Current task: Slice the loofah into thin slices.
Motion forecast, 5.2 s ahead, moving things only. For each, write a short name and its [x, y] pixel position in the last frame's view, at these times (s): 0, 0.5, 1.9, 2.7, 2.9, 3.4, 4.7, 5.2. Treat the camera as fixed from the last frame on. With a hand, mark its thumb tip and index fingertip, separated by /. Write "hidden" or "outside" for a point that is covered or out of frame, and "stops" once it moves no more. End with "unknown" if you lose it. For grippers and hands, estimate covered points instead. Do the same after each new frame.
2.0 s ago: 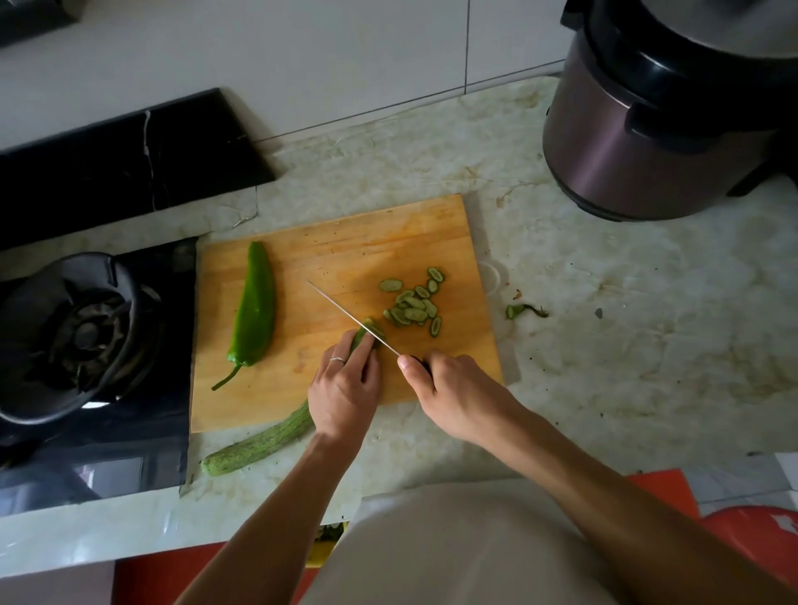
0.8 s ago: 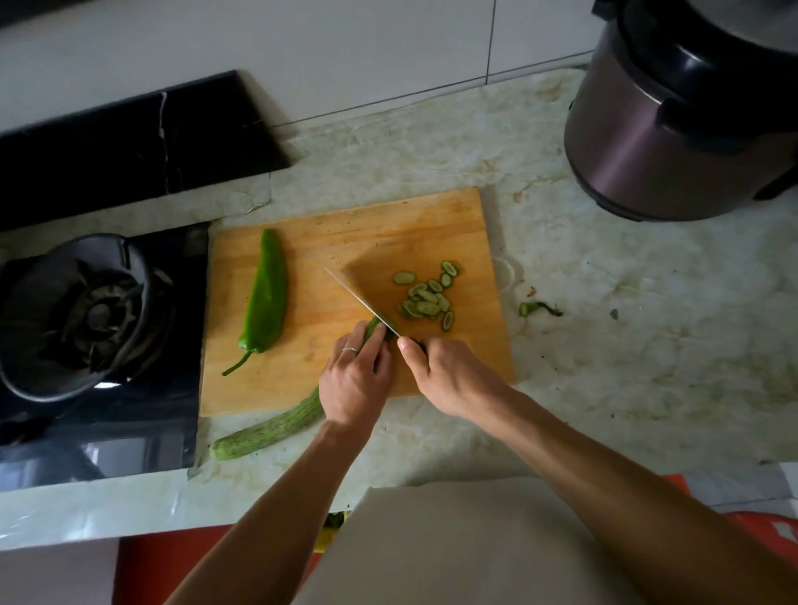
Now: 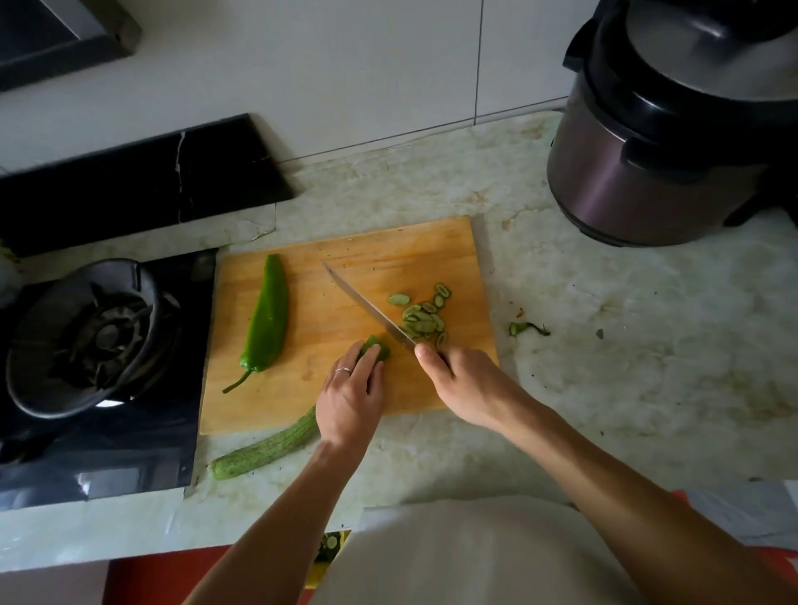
kitchen knife with black handle: [379, 314] [369, 337] [364, 324] [368, 335] [378, 322] [390, 318] [421, 336] [372, 323]
long green loofah: [303, 430] [314, 427] [311, 416] [302, 420] [302, 424] [288, 456] [288, 456] [294, 447]
left hand: [375, 368]/[373, 351] [375, 365]/[380, 347] [376, 362]/[375, 350] [375, 363]/[376, 347] [377, 368]/[373, 352] [348, 341]/[349, 322] [395, 305]/[414, 289] [374, 375]/[371, 349]
right hand: [418, 344]/[441, 386] [409, 366]/[431, 396] [397, 351]/[422, 396] [404, 364]/[425, 389] [410, 350]/[429, 383] [427, 356]/[461, 361] [442, 366]/[475, 354] [411, 356]/[441, 390]

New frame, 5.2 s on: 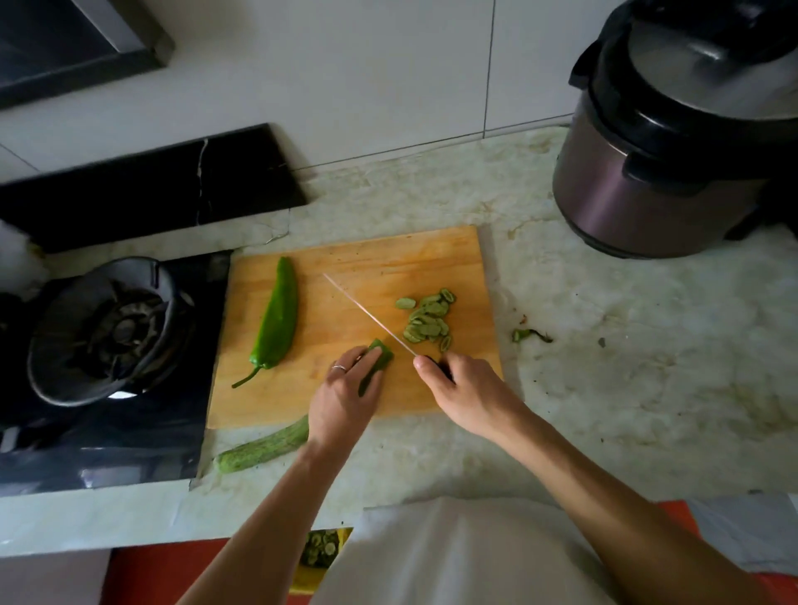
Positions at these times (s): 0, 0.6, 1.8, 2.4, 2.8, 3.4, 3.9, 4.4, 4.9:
kitchen knife with black handle: [379, 323] [372, 341] [371, 338] [367, 338] [389, 326] [369, 332] [369, 336] [366, 333] [362, 334]
long green loofah: [302, 430] [313, 427] [306, 424] [298, 423] [286, 438] [252, 434] [296, 413] [291, 416] [288, 414]
right hand: [415, 356]/[443, 390] [407, 368]/[427, 396] [402, 362]/[426, 396] [398, 367]/[418, 391] [419, 355]/[433, 387] [407, 361]/[434, 397] [407, 362]/[432, 390] [399, 362]/[419, 391] [393, 360]/[414, 388]

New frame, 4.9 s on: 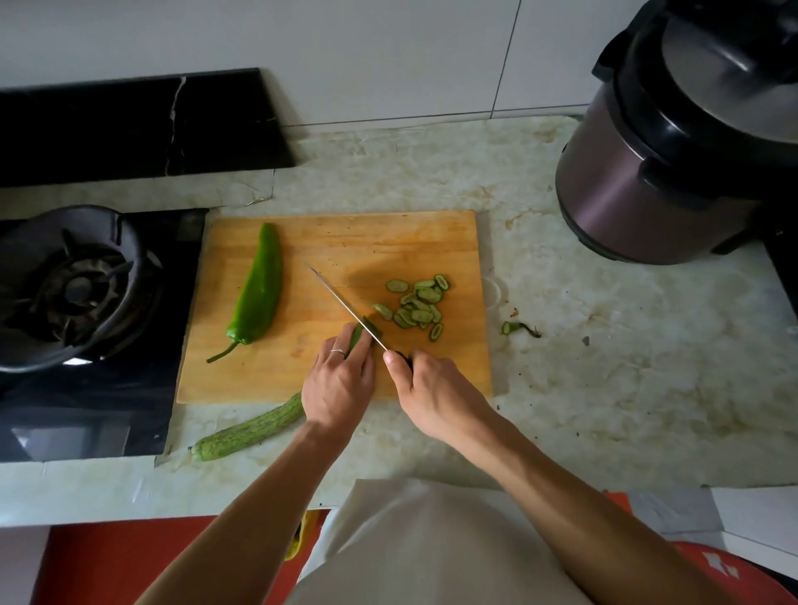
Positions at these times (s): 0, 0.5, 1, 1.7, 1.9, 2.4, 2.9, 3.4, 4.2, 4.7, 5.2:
kitchen knife with black handle: [357, 318] [359, 318] [363, 315] [367, 321] [382, 309] [364, 327] [361, 325] stops
right hand: [388, 349]/[406, 376] [391, 351]/[410, 379] [397, 347]/[413, 383] [399, 355]/[415, 383] [412, 344]/[422, 379] [401, 363]/[423, 394] [393, 360]/[412, 391] [392, 353]/[408, 382] [390, 352]/[408, 385] [392, 353]/[407, 384] [394, 350]/[407, 377]

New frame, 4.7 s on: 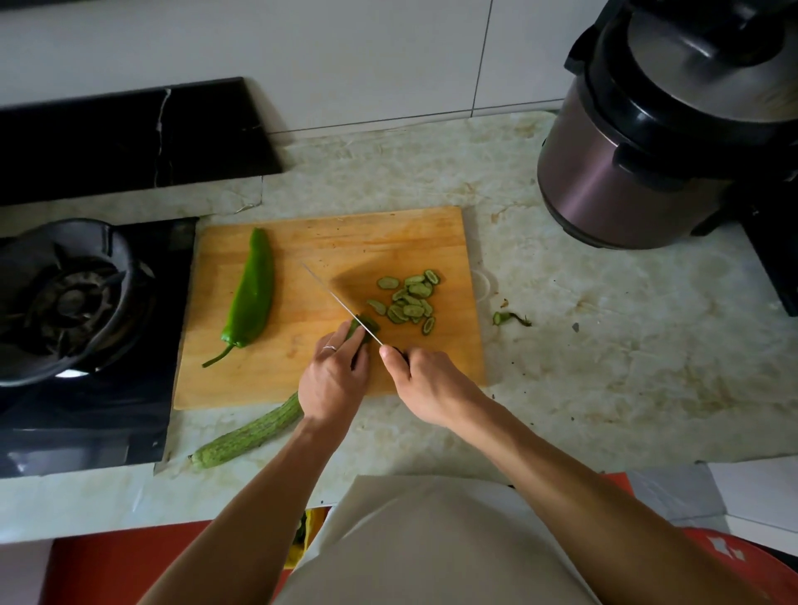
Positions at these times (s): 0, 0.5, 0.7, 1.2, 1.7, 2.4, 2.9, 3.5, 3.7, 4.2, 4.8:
kitchen knife with black handle: [352, 313] [354, 316] [353, 318] [358, 313] [389, 325] [366, 309] [350, 325] [357, 326] [349, 323] [340, 314] [347, 315]
long green loofah: [287, 413] [286, 413] [287, 412] [287, 414] [210, 453] [279, 420] [282, 417] stops
left hand: [362, 349]/[363, 330] [361, 348]/[363, 329] [360, 346]/[363, 330] [359, 344]/[359, 326] [374, 316]/[386, 311] [353, 354]/[352, 335] stops
right hand: [385, 346]/[402, 377] [387, 344]/[402, 370] [387, 350]/[400, 372] [395, 346]/[416, 372] [407, 353]/[433, 323] [405, 344]/[433, 379] [389, 351]/[414, 389] [386, 348]/[409, 385] [383, 351]/[404, 381] [373, 343]/[393, 372] [377, 341]/[395, 369]

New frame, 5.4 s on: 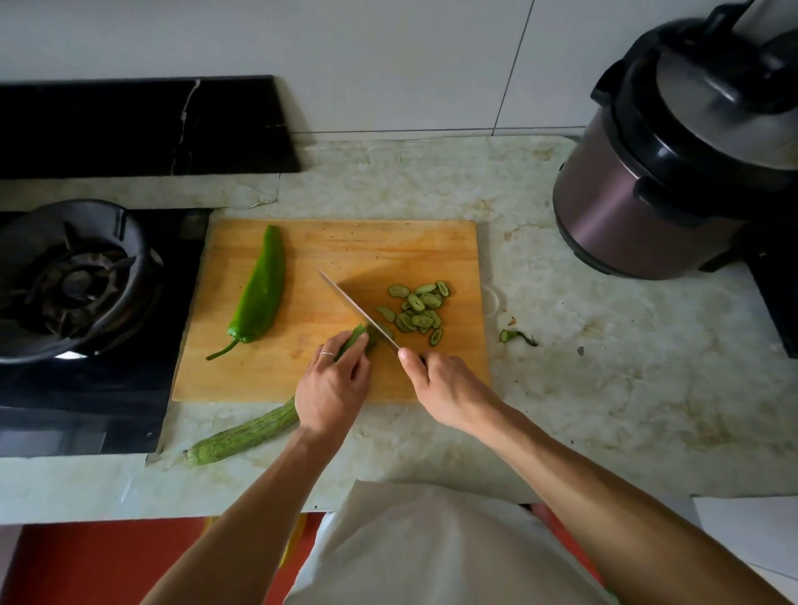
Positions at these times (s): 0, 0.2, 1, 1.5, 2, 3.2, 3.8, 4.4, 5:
right hand: [402, 346]/[419, 385] [404, 345]/[417, 385] [393, 359]/[410, 390] [389, 359]/[408, 389] [385, 357]/[395, 378] [392, 344]/[412, 384] [391, 356]/[407, 390] [387, 352]/[404, 385] [396, 349]/[403, 383]

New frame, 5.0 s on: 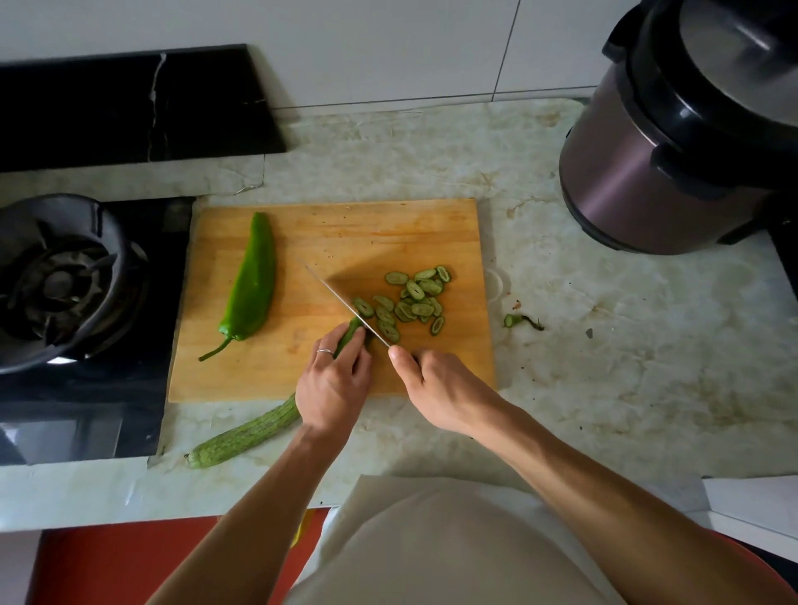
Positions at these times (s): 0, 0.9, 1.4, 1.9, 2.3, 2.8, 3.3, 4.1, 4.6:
kitchen knife with black handle: [357, 314] [357, 309] [350, 320] [339, 313] [359, 319] [357, 316] [349, 316] [345, 322] [337, 317]
right hand: [395, 344]/[404, 377] [396, 344]/[423, 385] [394, 348]/[422, 388] [382, 339]/[403, 372] [403, 351]/[420, 386] [398, 350]/[415, 381] [393, 348]/[423, 390] [389, 349]/[415, 382] [379, 344]/[401, 371]

